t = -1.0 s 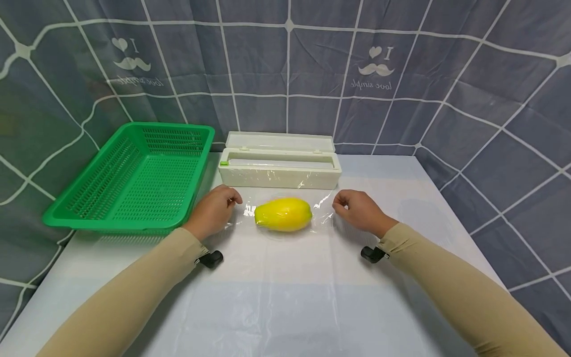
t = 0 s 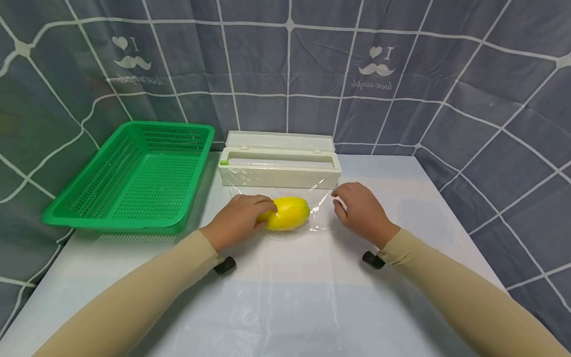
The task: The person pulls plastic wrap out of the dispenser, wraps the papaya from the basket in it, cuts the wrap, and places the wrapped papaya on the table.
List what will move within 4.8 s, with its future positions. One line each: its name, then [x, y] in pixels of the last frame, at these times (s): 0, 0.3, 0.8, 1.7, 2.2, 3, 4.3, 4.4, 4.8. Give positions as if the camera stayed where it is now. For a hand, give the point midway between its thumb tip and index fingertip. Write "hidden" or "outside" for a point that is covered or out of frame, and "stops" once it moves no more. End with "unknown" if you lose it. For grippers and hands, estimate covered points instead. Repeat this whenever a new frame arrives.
yellow papaya: [283, 213] [281, 212] [284, 210] [285, 207] [285, 206] [284, 202] [283, 196] [282, 195] [283, 191]
clear plastic wrap sheet: [285, 198] [282, 196] [283, 195] [284, 192] [284, 191] [283, 190] [283, 186] stops
left hand: [268, 219] [269, 214] [272, 211] [272, 207] [272, 206] [272, 198] [274, 194] stops
right hand: [328, 202] [291, 225] [288, 214] [292, 208] [293, 206] [292, 201] [289, 197] [289, 195] [289, 191]

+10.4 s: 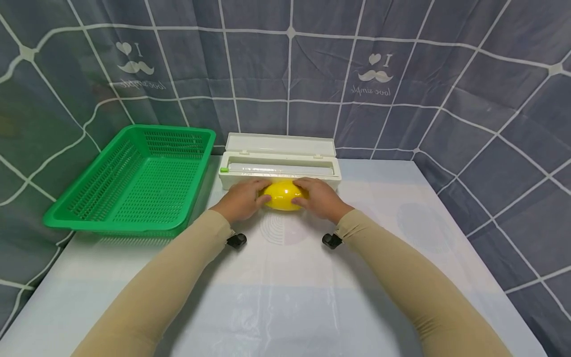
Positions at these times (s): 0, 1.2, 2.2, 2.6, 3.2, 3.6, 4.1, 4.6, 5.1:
clear plastic wrap sheet: [284, 186] [275, 189] [273, 194] [274, 193] [269, 199] stops
small green slide cutter: [224, 170] [224, 170] [224, 170] [224, 170] [224, 170] [224, 170] [228, 169] [233, 168] [242, 169]
left hand: [268, 190] [243, 194] [233, 183] [227, 175] [227, 166] stops
right hand: [289, 191] [290, 192] [290, 194] [290, 194] [260, 171] [232, 165] [224, 166] [228, 167] [236, 169]

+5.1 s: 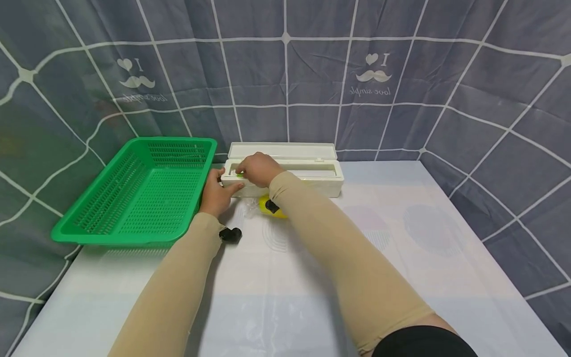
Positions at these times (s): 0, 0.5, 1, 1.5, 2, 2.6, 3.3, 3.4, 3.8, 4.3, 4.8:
clear plastic wrap sheet: [255, 202] [255, 202] [255, 202] [255, 202] [255, 202] [255, 202] [255, 202] [255, 202] [277, 201] [273, 204] [271, 211]
small green slide cutter: [240, 175] [260, 173] [275, 173] [285, 173] [311, 172] [337, 172] hidden hidden hidden hidden hidden
right hand: [236, 175] [256, 176] [271, 175] [282, 175] [308, 176] [335, 174] [324, 177] stops

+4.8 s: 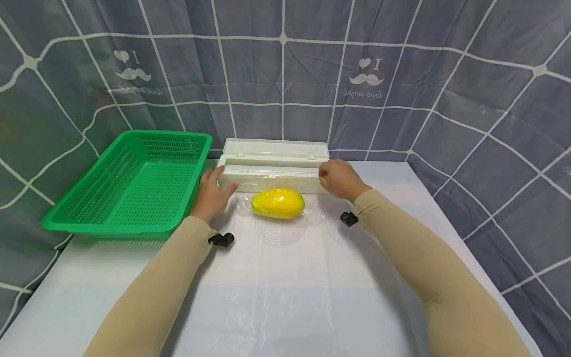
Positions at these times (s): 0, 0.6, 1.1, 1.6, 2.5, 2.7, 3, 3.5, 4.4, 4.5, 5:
yellow papaya: [278, 203] [278, 203] [278, 203] [278, 203] [280, 224] [280, 223] [281, 220] [281, 217] stops
clear plastic wrap sheet: [278, 195] [278, 197] [278, 200] [279, 205] [283, 220] [282, 219] [285, 217] [286, 214] stops
left hand: [225, 174] [229, 181] [231, 187] [229, 197] [248, 222] [266, 228] [270, 220] [266, 213] [270, 210] stops
right hand: [318, 178] [319, 182] [320, 185] [321, 189] [323, 195] [323, 194] [326, 193] [329, 193] [304, 196] [298, 199] [292, 194]

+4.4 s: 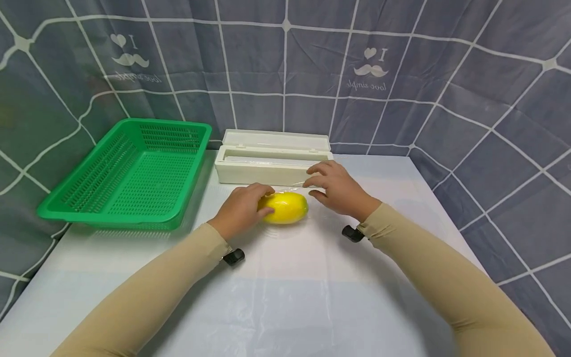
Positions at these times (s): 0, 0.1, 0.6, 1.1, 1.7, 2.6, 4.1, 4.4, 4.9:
left hand: [271, 203] [271, 203] [271, 202] [271, 203] [271, 204] [272, 203] [285, 202] stops
right hand: [306, 189] [300, 192] [294, 187] [287, 189] [285, 191] [299, 190] [315, 190] [322, 188] [317, 196]

